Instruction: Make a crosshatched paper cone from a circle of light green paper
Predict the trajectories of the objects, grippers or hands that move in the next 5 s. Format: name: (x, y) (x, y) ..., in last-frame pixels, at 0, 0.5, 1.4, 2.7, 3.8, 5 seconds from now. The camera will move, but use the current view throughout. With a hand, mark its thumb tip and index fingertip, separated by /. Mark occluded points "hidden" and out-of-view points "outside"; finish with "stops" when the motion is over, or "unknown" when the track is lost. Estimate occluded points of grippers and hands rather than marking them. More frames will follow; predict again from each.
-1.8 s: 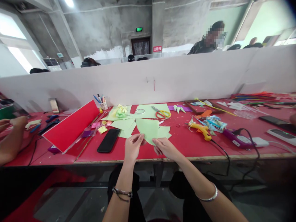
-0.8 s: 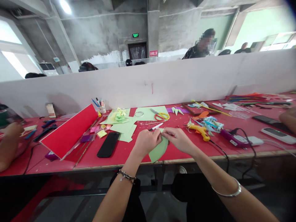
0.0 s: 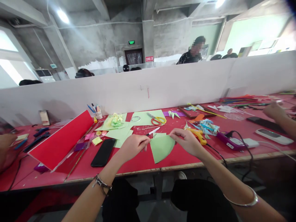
light green paper sector with black arc: (161, 147) (159, 150) (156, 155) (144, 165) (145, 166) (146, 167)
yellow hot glue gun: (197, 134) (197, 134) (197, 134) (188, 120) (183, 121) (181, 120)
left hand: (150, 139)/(149, 149) (159, 140)/(157, 144) (152, 144)/(152, 147) (137, 158)/(138, 161) stops
right hand: (169, 134)/(170, 140) (162, 141)/(161, 144) (158, 148)/(160, 152) (190, 126)/(193, 122) (186, 126)/(185, 122) (184, 125)/(183, 121)

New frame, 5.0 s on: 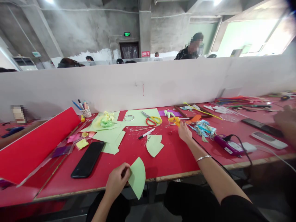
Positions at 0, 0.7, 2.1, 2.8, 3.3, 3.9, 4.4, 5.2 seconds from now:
light green paper sector with black arc: (137, 177) (137, 176) (135, 175) (144, 164) (151, 161) (147, 160) (147, 164) (150, 147)
yellow hot glue gun: (178, 121) (187, 120) (180, 123) stops
left hand: (129, 168)/(129, 171) (129, 168)/(129, 172) (127, 167)/(128, 170) (142, 150)/(142, 152) (146, 151)/(145, 154) (138, 149)/(137, 153) (140, 154)/(140, 157) (142, 150)/(141, 157)
right hand: (180, 127)/(179, 122) (189, 126)/(191, 124) (180, 130)/(185, 124) (147, 151)/(144, 148) (152, 149)/(152, 152) (158, 144)/(155, 145) (151, 152)/(153, 157) (158, 142)/(157, 145)

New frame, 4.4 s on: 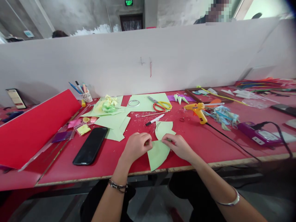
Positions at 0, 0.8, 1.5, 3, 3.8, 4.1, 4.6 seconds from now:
light green paper sector with black arc: (158, 154) (161, 134) (156, 138) (161, 146) (164, 134) stops
light green paper sector: hidden hidden hidden (147, 150) (149, 146) (146, 134) (143, 135)
left hand: (149, 141)/(149, 145) (152, 138)/(150, 146) (163, 147)/(150, 153) (151, 132)/(149, 142) (149, 133)/(148, 138) (144, 134)/(143, 141) (135, 128)/(135, 136)
right hand: (163, 141)/(164, 145) (171, 129)/(169, 133) (161, 146)/(161, 132) (166, 133)/(168, 140) (171, 130)/(172, 137) (171, 130)/(169, 133) (172, 128)/(172, 134)

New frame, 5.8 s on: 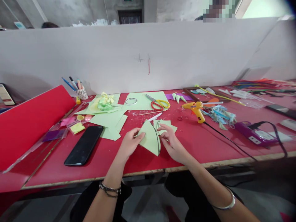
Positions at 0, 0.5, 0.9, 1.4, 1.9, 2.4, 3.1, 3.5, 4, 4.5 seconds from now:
light green paper sector with black arc: (151, 138) (152, 142) (154, 144) (159, 142) (160, 141) (154, 140) (162, 150) (160, 142) (158, 141) (158, 139)
light green paper sector: (147, 143) (154, 150) stops
left hand: (147, 133)/(147, 134) (152, 139)/(150, 139) (155, 135)/(158, 134) (165, 148)/(160, 130) (163, 144)/(159, 138) (148, 128)/(161, 132) (166, 140)/(165, 139) (164, 146)/(162, 134) (163, 143)/(160, 133) (161, 143)/(158, 130)
right hand: (162, 139)/(157, 128) (159, 140)/(160, 144) (159, 140)/(160, 144) (160, 137)/(162, 143) (161, 135)/(163, 143) (161, 136)/(163, 147) (162, 134)/(160, 140) (162, 134)/(163, 143) (160, 138)/(159, 142) (160, 138)/(162, 143)

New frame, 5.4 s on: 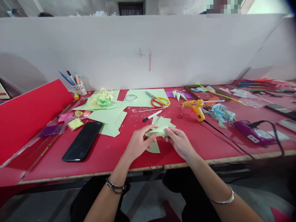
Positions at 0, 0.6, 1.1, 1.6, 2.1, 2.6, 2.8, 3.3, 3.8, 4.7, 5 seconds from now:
left hand: (157, 134)/(158, 127) (154, 131)/(157, 126) (161, 135)/(161, 128) (156, 131)/(161, 133) (156, 131)/(159, 130) (152, 131)/(159, 129) (155, 130)/(158, 128) (149, 125)/(157, 124) (151, 132)/(155, 128) (145, 131)/(150, 130) (150, 140)/(152, 142)
right hand: (165, 129)/(165, 136) (165, 130)/(164, 135) (161, 137)/(160, 138) (163, 133)/(160, 136) (162, 133)/(160, 137) (159, 137)/(162, 139) (158, 137)/(162, 139) (159, 135)/(159, 134) (165, 130)/(164, 131) stops

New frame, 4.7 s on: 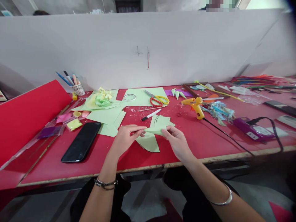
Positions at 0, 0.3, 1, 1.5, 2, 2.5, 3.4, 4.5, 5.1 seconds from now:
light green paper sector with black arc: (156, 131) (157, 134) (157, 131) (149, 121) (159, 132) (164, 126) (153, 145) (149, 136) (156, 146)
white marker with black cap: (151, 115) (151, 115) (151, 115) (151, 115) (151, 115) (151, 115) (151, 115) (183, 112) (169, 155)
left hand: (144, 131)/(149, 129) (149, 140)/(152, 141) (154, 142)/(148, 148) (152, 135)/(145, 142) (155, 139)/(147, 146) (152, 140)/(153, 136) (138, 138)/(140, 125) (153, 141)/(154, 142) (149, 146)/(146, 138)
right hand: (163, 129)/(164, 132) (163, 129)/(163, 131) (164, 129)/(163, 123) (163, 132)/(166, 118) (161, 133)/(161, 126) (169, 127)/(170, 120) (156, 140)/(154, 129) (176, 109)/(170, 108) (163, 149)/(156, 147)

